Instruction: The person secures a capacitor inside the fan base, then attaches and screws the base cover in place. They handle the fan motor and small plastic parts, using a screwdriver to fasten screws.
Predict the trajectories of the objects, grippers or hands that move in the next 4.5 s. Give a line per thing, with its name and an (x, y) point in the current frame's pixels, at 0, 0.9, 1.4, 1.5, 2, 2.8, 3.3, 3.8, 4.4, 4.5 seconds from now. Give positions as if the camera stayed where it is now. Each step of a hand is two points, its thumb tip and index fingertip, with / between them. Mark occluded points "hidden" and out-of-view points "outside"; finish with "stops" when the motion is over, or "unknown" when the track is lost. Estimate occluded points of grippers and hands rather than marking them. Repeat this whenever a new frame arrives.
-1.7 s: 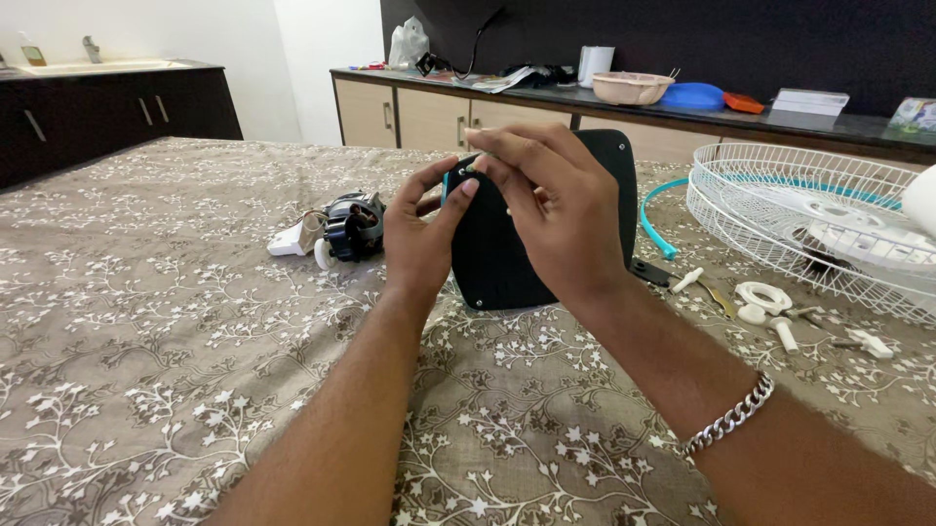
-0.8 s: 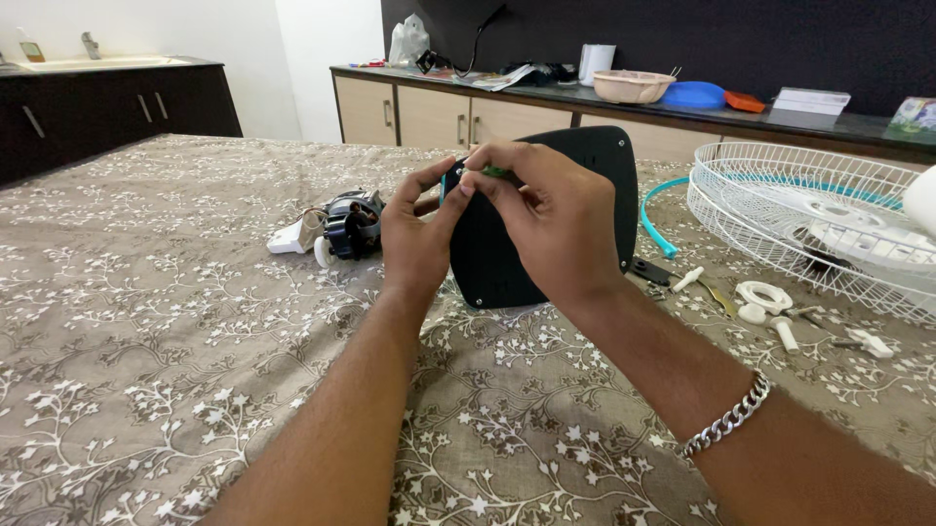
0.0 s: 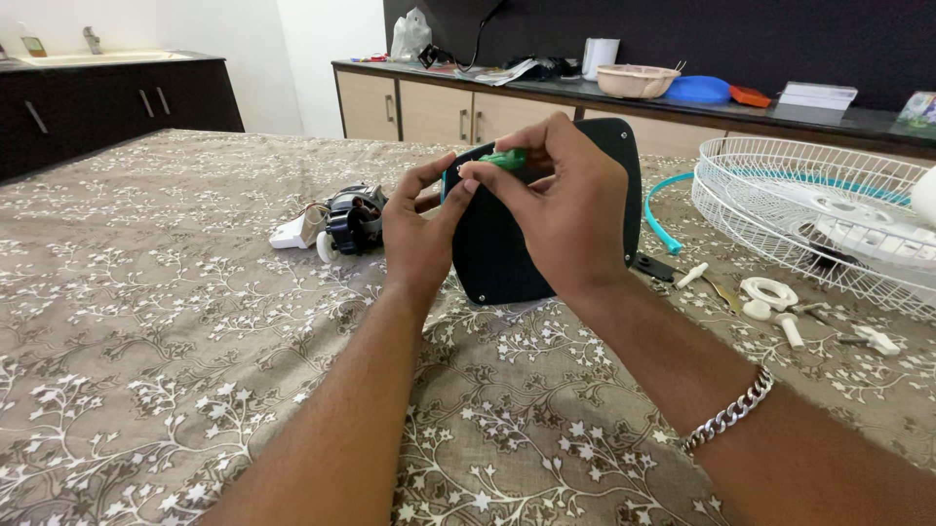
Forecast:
turquoise fan base with black bottom cover: (538, 216) (553, 206) (564, 209) (569, 204) (559, 236) (533, 280) (478, 220) (111, 291) (147, 290) (147, 290)
green screwdriver: (500, 159) (657, 189) (745, 350) (754, 350) (762, 342) (785, 318) stops
left hand: (470, 186)/(454, 161) (504, 216)/(451, 177) (501, 224)/(471, 190) (505, 224)/(474, 184) (480, 247)/(486, 199) (504, 205)/(457, 180) (459, 140)/(397, 107) (123, 211)/(122, 178) (232, 168)/(158, 157) (319, 193)/(255, 167)
right hand: (476, 162)/(503, 147) (657, 108)/(635, 164) (686, 301)/(708, 306) (692, 304)/(717, 294) (647, 298)/(651, 232) (596, 369)/(575, 306) (608, 336)/(602, 304) (594, 346)/(599, 336) stops

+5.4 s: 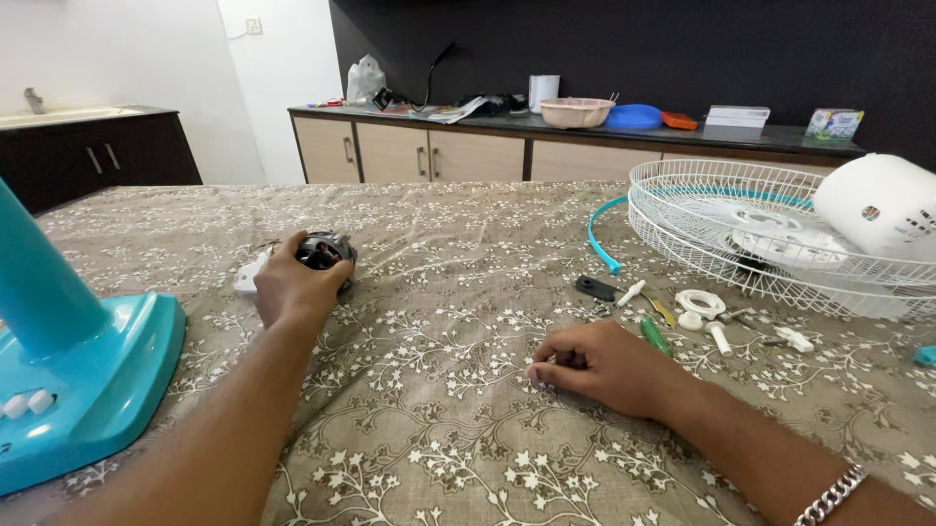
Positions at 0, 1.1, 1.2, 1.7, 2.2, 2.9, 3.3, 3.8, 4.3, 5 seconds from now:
fan motor: (325, 259) (511, 294) (509, 293) (504, 290) (496, 291) stops
left hand: (350, 271)/(304, 236) (517, 325)/(514, 262) (514, 326)/(509, 262) (495, 298)/(467, 250) (414, 258)/(400, 248) (414, 258)/(402, 251) (416, 259)/(407, 253) stops
right hand: (536, 376)/(538, 368) (542, 378)/(545, 372) (540, 376)/(543, 369) (600, 291)/(607, 293) (640, 296)/(635, 289) (647, 303)/(644, 295) (645, 308)/(641, 303) (641, 310)/(642, 306) (605, 331)/(605, 327) (620, 292)/(627, 285)

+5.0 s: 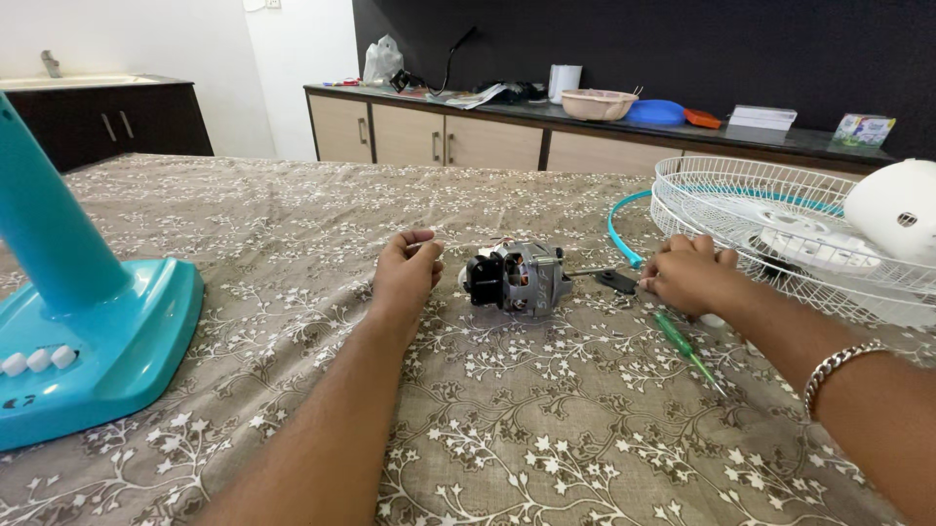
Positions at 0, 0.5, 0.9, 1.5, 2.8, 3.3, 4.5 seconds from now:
fan motor: (515, 278) (515, 278) (515, 278) (515, 279) (517, 277) (514, 275) (543, 284)
small black gearbox cover: (616, 281) (616, 281) (616, 281) (611, 275) (534, 349) stops
white plastic gear shaft: hidden (639, 281) (641, 292) hidden (646, 272) (662, 272) (632, 227)
small white plastic gear: (714, 321) (714, 321) (714, 321) (714, 321) (714, 321) (714, 321) (585, 225)
left hand: (440, 243)/(432, 237) (439, 247)/(432, 239) (441, 243)/(433, 237) (493, 317)/(484, 253) (493, 308)/(474, 259) (485, 293)/(468, 253) (523, 273)/(496, 214)
right hand: (639, 290)/(646, 284) (635, 284)/(636, 278) (627, 295)/(628, 296) (610, 287)/(621, 261) (633, 273)/(648, 269) (654, 261)/(653, 273) (592, 227)/(585, 244)

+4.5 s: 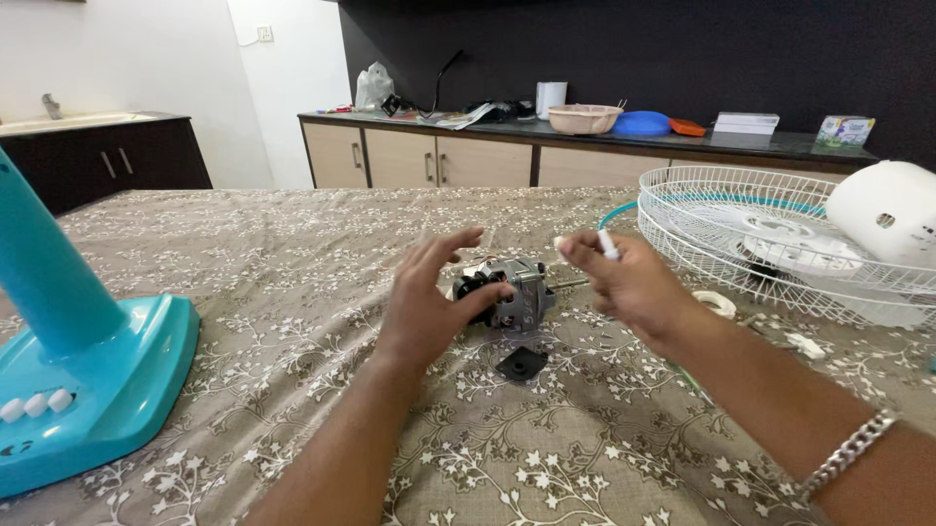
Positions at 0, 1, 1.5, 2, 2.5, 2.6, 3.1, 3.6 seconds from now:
white plastic gear shaft: (607, 244) (511, 277) (513, 288) (514, 293) (550, 275) (552, 273) (549, 279) (527, 290)
small white plastic gear: (562, 244) (489, 273) (496, 284) (500, 288) (462, 254) (478, 260) (519, 276) (540, 288)
left hand: (506, 293)/(478, 237) (486, 284)/(488, 259) (496, 302)/(497, 272) (498, 303)/(499, 279) (468, 260)/(466, 233) (484, 269)/(483, 245) (519, 297)/(520, 270) (537, 308)/(543, 276)
right hand: (569, 245)/(566, 262) (529, 291)/(517, 277) (530, 293)/(522, 271) (532, 295)/(529, 298) (538, 286)/(536, 277) (551, 276)/(552, 268) (550, 282)/(539, 266) (561, 290)/(552, 282)

